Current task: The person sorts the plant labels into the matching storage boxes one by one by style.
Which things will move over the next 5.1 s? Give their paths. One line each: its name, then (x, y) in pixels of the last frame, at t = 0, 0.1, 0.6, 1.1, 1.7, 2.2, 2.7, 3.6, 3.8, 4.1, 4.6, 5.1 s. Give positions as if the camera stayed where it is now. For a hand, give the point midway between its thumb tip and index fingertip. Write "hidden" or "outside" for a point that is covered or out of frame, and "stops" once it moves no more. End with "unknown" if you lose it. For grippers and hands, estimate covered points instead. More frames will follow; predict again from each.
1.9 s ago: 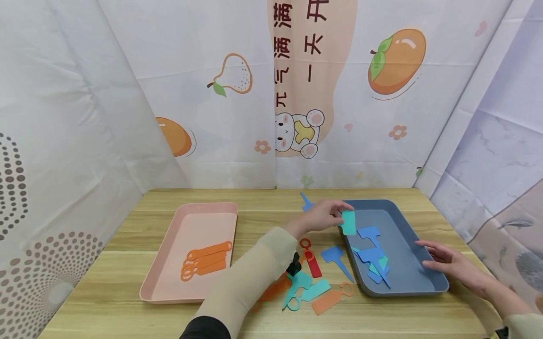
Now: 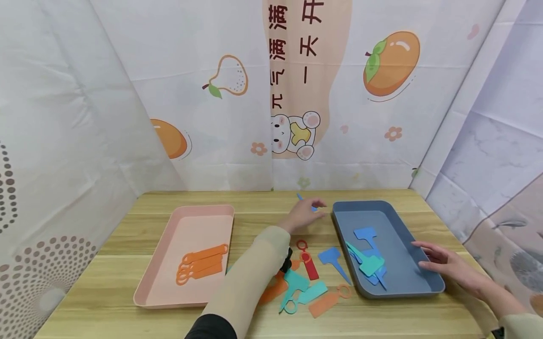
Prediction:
blue T-shaped plant label: (309, 205) (310, 207) (307, 206) (310, 216) (310, 218) (311, 227) (312, 230) (313, 231) (317, 228) (330, 216) (361, 227) (371, 255)
left hand: (326, 211) (320, 211) (311, 217) (313, 224) (306, 222) (311, 231) (311, 234) (313, 232) (316, 225) (328, 213) (364, 225) (373, 251)

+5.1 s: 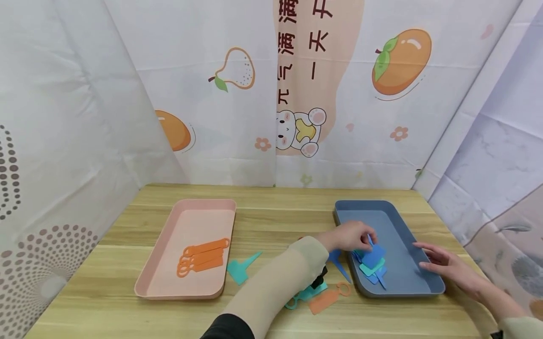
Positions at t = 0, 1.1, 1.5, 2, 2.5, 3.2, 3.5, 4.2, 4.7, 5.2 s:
blue T-shaped plant label: (336, 259) (336, 259) (334, 256) (334, 256) (332, 256) (329, 256) (327, 252) (337, 226) (362, 231) (367, 249)
left hand: (375, 251) (331, 240) (331, 255) (333, 257) (332, 259) (329, 260) (327, 252) (338, 225) (366, 228) (373, 247)

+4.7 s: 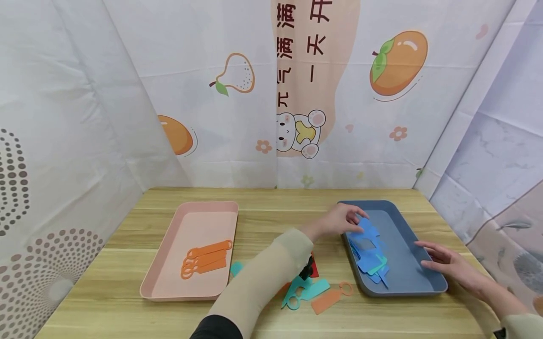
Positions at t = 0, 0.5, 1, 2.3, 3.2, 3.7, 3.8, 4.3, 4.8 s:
blue T-shaped plant label: (362, 231) (368, 248) (368, 256) stops
orange ring-top plant label: (294, 264) (294, 264) (294, 264) (294, 264) (294, 264) (294, 264) (289, 266) (288, 266) (282, 258)
left hand: (367, 227) (374, 246) (372, 238) (212, 241) (162, 252) (163, 260) stops
right hand: (421, 254) (421, 254) (421, 254) (388, 232) (301, 249) (291, 262) (292, 265) (292, 267) (288, 258)

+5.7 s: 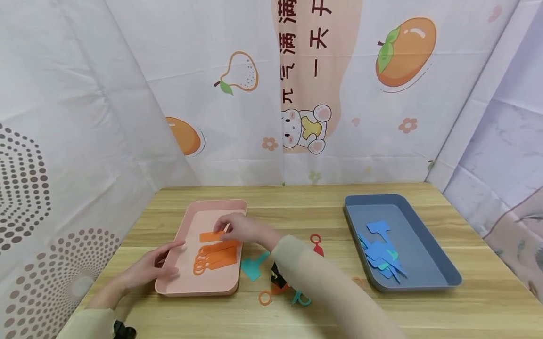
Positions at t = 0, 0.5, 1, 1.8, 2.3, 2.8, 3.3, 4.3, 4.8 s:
orange ring-top plant label: (213, 236) (215, 248) (224, 240) stops
red ring-top plant label: (319, 251) (319, 251) (319, 251) (319, 251) (321, 260) (314, 256) (313, 254) (272, 218) (227, 221)
right hand: (214, 239) (217, 249) (233, 237) (304, 240) (316, 258) (316, 257) (315, 255) (273, 221) (229, 224)

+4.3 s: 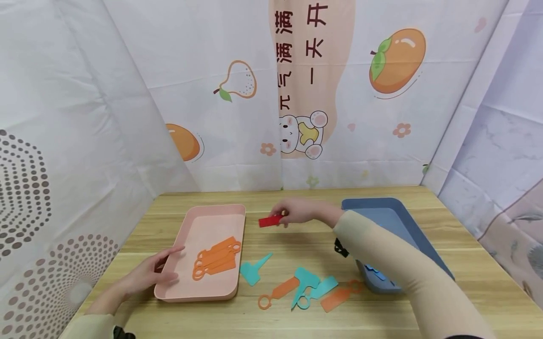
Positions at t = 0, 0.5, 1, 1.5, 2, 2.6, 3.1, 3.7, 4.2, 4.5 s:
red ring-top plant label: (271, 220) (226, 224) (211, 245) (213, 254) (217, 253) stops
left hand: (175, 263) (176, 263) (176, 263) (176, 263) (176, 262) (178, 250) (220, 240) (252, 255) (255, 270) (261, 266)
right hand: (272, 225) (228, 228) (212, 245) (214, 252) (226, 234) (301, 228) (383, 237) (417, 241) (422, 247) (421, 247)

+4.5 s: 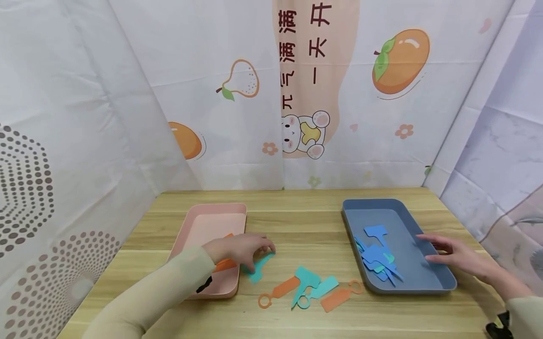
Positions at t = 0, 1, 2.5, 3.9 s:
teal T-shaped plant label: (256, 268) (272, 257) (282, 249) (385, 237)
left hand: (262, 265) (273, 264) (279, 253) (385, 235)

